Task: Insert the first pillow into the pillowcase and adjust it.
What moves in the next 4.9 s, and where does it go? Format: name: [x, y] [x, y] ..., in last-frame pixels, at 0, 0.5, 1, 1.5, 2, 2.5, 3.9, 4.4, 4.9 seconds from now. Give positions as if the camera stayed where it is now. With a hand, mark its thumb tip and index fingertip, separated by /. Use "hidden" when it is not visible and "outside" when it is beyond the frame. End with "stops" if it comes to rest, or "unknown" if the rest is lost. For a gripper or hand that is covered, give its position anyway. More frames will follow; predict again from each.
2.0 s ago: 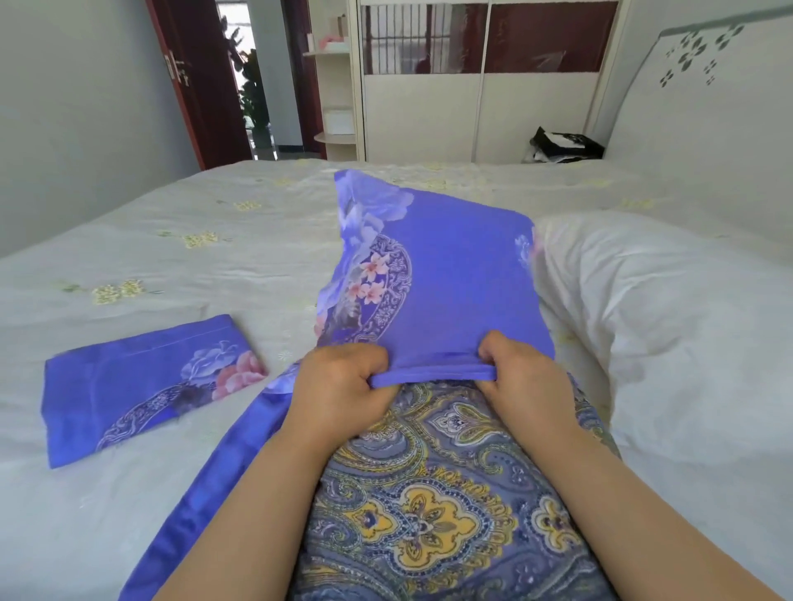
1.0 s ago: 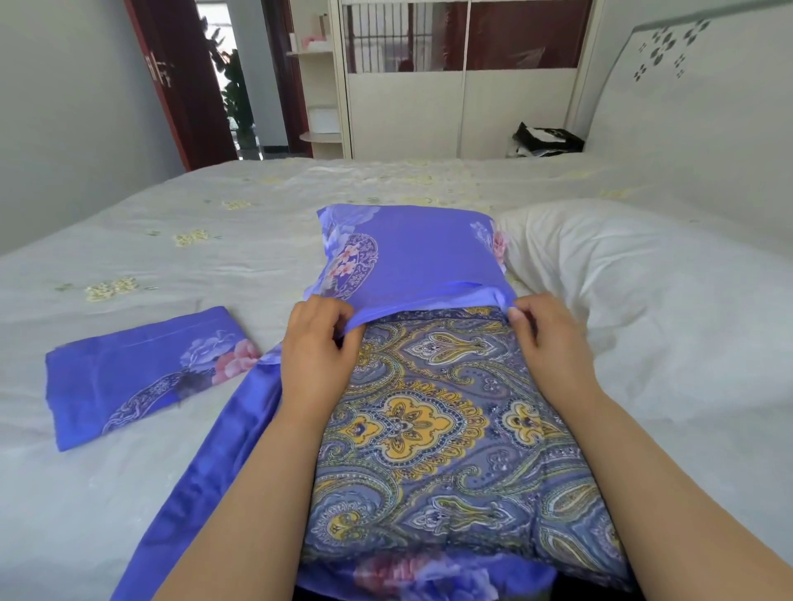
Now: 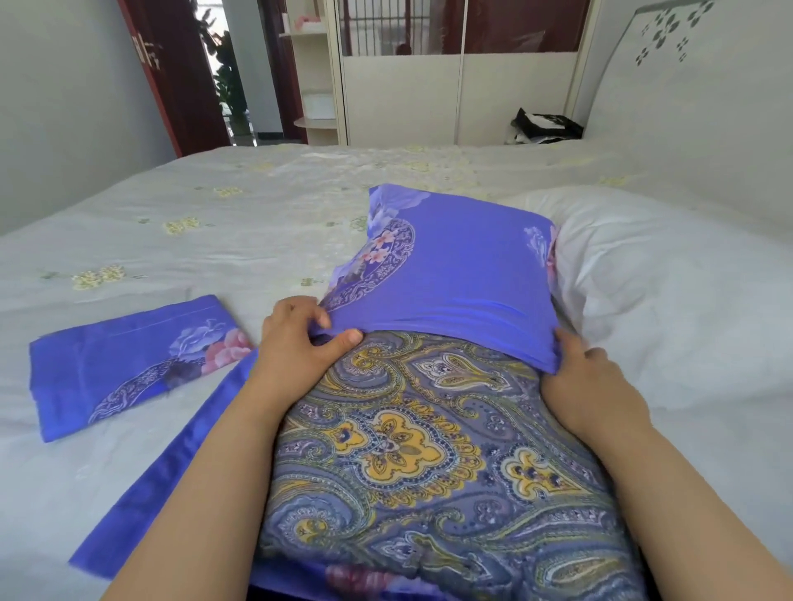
paisley patterned pillow: [440, 440] [433, 371] [422, 353] [425, 341] [420, 349] [429, 329] [384, 280] [396, 266] [395, 307]
purple floral pillowcase: [446, 279] [415, 223] [382, 237] [393, 231] [388, 236] [370, 245] [417, 375] [442, 366] [392, 377]
left hand: [367, 332]/[336, 328] [326, 295]/[311, 272] [311, 302]/[296, 268] [339, 277]/[337, 246] [340, 290]/[345, 286] [307, 350]/[291, 336] [343, 339]/[327, 319] [441, 338]/[420, 335] [322, 327]/[314, 322]
right hand: [544, 362]/[553, 337] [525, 256]/[521, 267] [512, 298]/[524, 315] [487, 261]/[483, 233] [483, 278]/[475, 278] [357, 470]/[357, 358] [367, 236]/[384, 241] [366, 229]/[383, 242] [365, 271]/[380, 267]

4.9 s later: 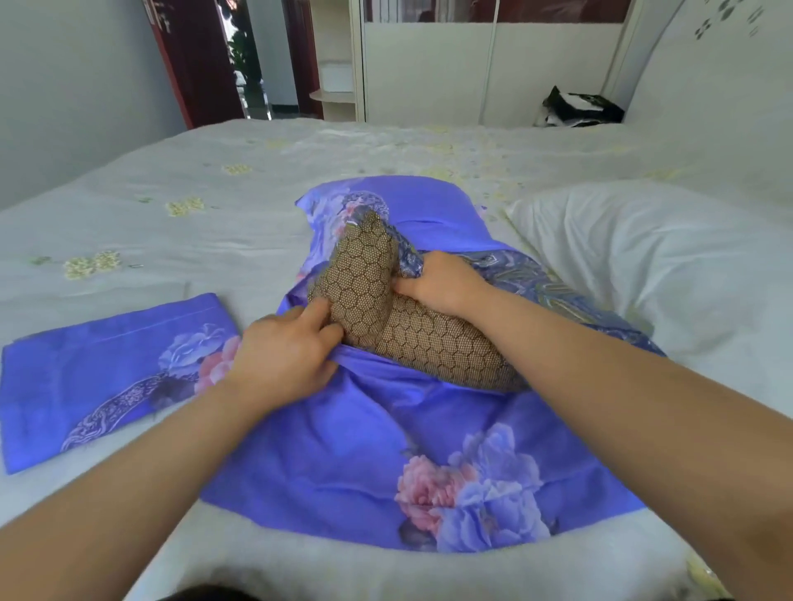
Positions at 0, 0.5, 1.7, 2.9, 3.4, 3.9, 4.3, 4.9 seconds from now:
paisley patterned pillow: [421, 322] [511, 301] [478, 326] [396, 287] [415, 319] [416, 317] [441, 273] [459, 304]
purple floral pillowcase: [415, 409] [396, 337] [364, 369] [332, 419] [361, 412] [365, 409] [415, 370] [405, 354]
left hand: [335, 348]/[326, 340] [383, 297]/[405, 274] [354, 313]/[358, 315] [355, 366]/[356, 262] [353, 343]/[375, 271] [329, 344]/[362, 288] [420, 367]/[423, 332] [384, 362]/[370, 352]
right hand: [388, 279]/[406, 272] [408, 322]/[416, 315] [520, 333]/[567, 321] [323, 328]/[323, 337] [477, 362]/[474, 358] [459, 407]/[463, 381] [474, 274]/[482, 283] [480, 329]/[484, 351]

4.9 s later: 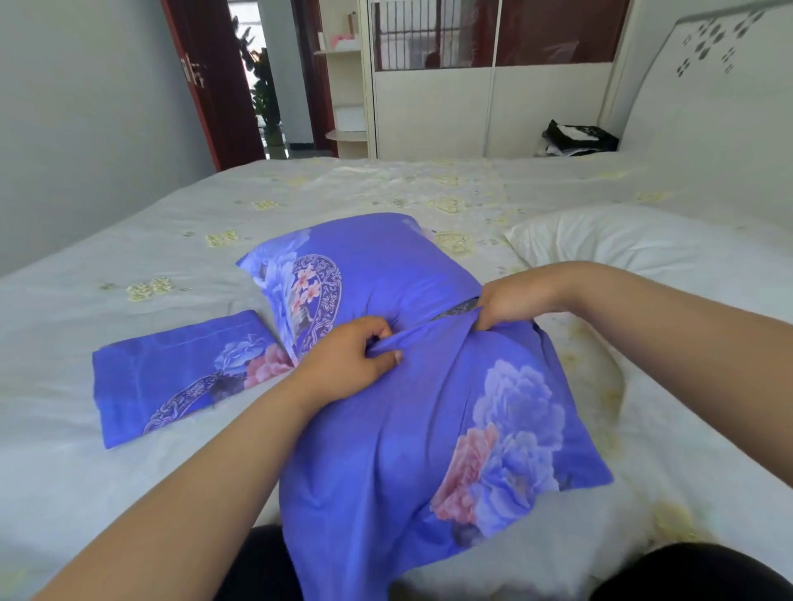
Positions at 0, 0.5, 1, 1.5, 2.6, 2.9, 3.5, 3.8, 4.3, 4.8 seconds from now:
paisley patterned pillow: [456, 310] [438, 321] [433, 301] [449, 301] [469, 317] [472, 320] [469, 320] [472, 321] [461, 318] [452, 313]
purple floral pillowcase: [415, 353] [419, 371] [416, 345] [414, 328] [415, 349] [419, 349] [411, 341] [420, 338] [410, 333] [427, 339]
left hand: [399, 356]/[387, 349] [375, 352]/[329, 301] [353, 319]/[360, 287] [489, 389]/[480, 351] [512, 405]/[502, 407] [505, 390]/[480, 414] [444, 342]/[441, 368] [449, 344]/[432, 380] [454, 337]/[434, 354] [431, 334]/[416, 358]
right hand: [473, 329]/[477, 346] [481, 358]/[495, 358] [468, 325]/[492, 310] [520, 435]/[514, 397] [529, 400]/[528, 441] [578, 390]/[541, 381] [491, 437]/[470, 395] [487, 442]/[481, 391] [464, 454]/[491, 442] [580, 382]/[609, 425]

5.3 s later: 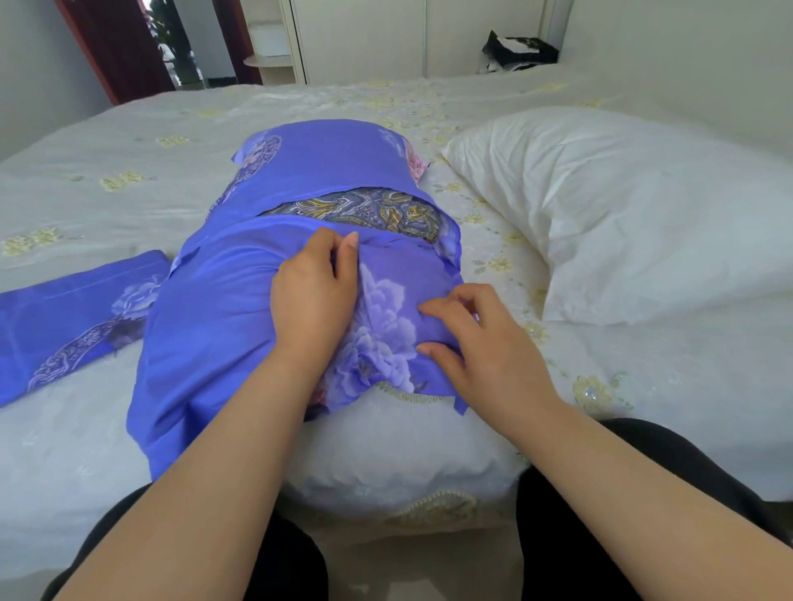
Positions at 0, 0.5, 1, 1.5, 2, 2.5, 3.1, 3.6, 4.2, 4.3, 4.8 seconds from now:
paisley patterned pillow: [365, 209] [384, 190] [400, 184] [392, 185] [393, 180] [406, 193] [378, 181] [339, 194] [294, 210] [319, 204] hidden
purple floral pillowcase: [322, 235] [348, 225] [365, 241] [355, 225] [360, 224] [375, 229] [326, 285] [310, 274] [328, 280] [317, 283] [317, 259]
left hand: [347, 231]/[336, 260] [371, 270]/[347, 255] [309, 322]/[294, 305] [293, 269]/[292, 296] [371, 351]/[322, 290] [327, 364]/[330, 335] [265, 385]/[267, 367] [243, 395]/[213, 390] [210, 320]/[195, 283] [192, 321]/[196, 295] [167, 293]/[183, 247]
right hand: [423, 342]/[425, 307] [474, 250]/[484, 258] [349, 327]/[368, 309] [340, 243]/[356, 245] [333, 249]/[341, 259] [348, 271]/[344, 242] [256, 269]/[291, 210] [273, 228]/[317, 200] [281, 237]/[333, 231] [322, 238]/[380, 227] [354, 176]/[379, 151]

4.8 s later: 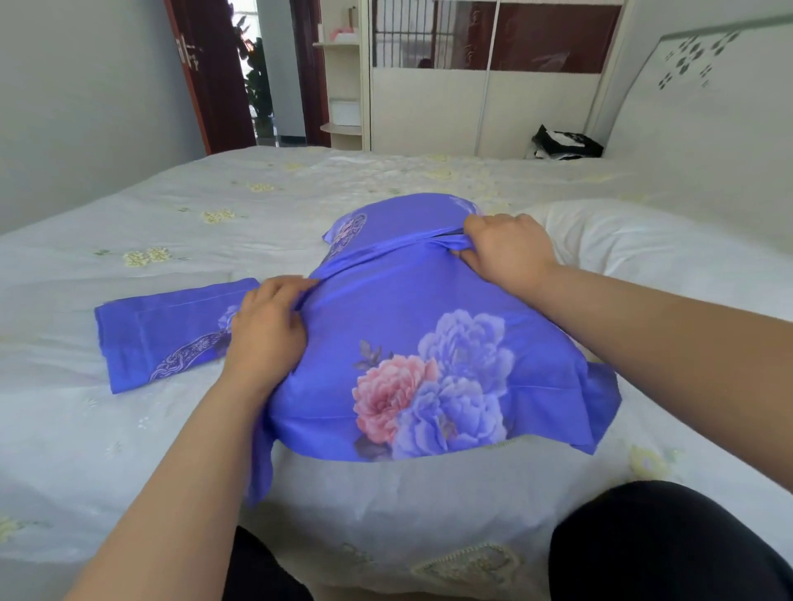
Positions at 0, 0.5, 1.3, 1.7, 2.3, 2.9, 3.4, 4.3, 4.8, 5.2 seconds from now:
purple floral pillowcase: [415, 304] [441, 308] [472, 317] [467, 315] [472, 332] [468, 305] [468, 314] [452, 307] [425, 302] [404, 306]
left hand: [295, 314]/[312, 280] [459, 261]/[454, 262] [545, 286]/[506, 278] [525, 279]/[513, 272] [514, 267]/[505, 271] [492, 242]/[478, 241] [509, 263]/[486, 255] [410, 251]/[408, 250] [393, 256]/[379, 254] [327, 277]/[323, 281]
right hand: [455, 242]/[476, 225] [502, 281]/[485, 269] [531, 315]/[527, 284] [518, 308]/[505, 301] [524, 310]/[519, 316] [519, 287]/[517, 318] [514, 352]/[511, 330] [515, 320]/[500, 303] [456, 243]/[472, 247] [471, 257]/[465, 252]

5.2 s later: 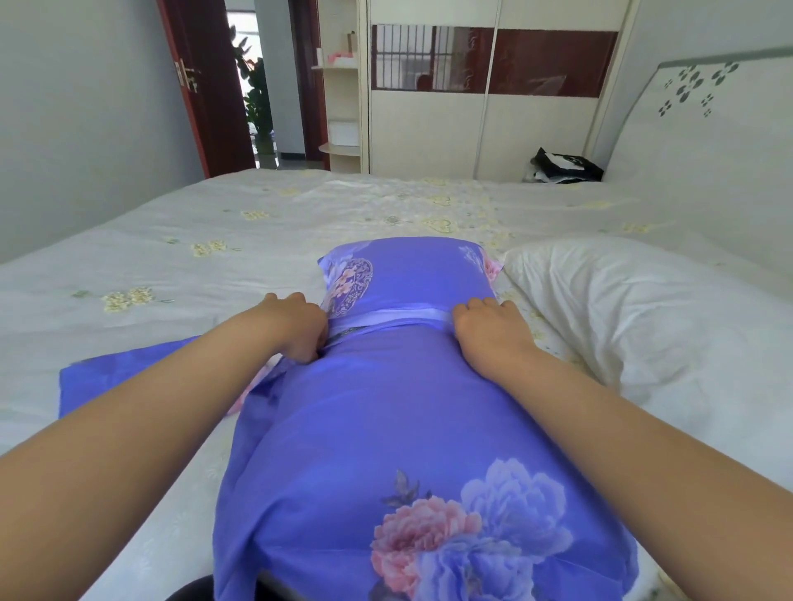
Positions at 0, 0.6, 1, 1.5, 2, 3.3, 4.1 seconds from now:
purple floral pillowcase: [396, 378] [401, 377] [398, 378] [414, 357] [405, 357] [429, 374] [441, 382]
left hand: [311, 345]/[307, 351] [308, 329]/[315, 332] [312, 327]/[318, 325] [330, 325]/[336, 322] [324, 311]/[326, 305] [345, 315]/[347, 317] [376, 320]/[370, 327]
right hand: [470, 322]/[463, 314] [497, 349]/[490, 358] [487, 355]/[485, 352] [506, 305]/[498, 301] [457, 295]/[459, 298] [538, 331]/[530, 324] [544, 347]/[540, 342]

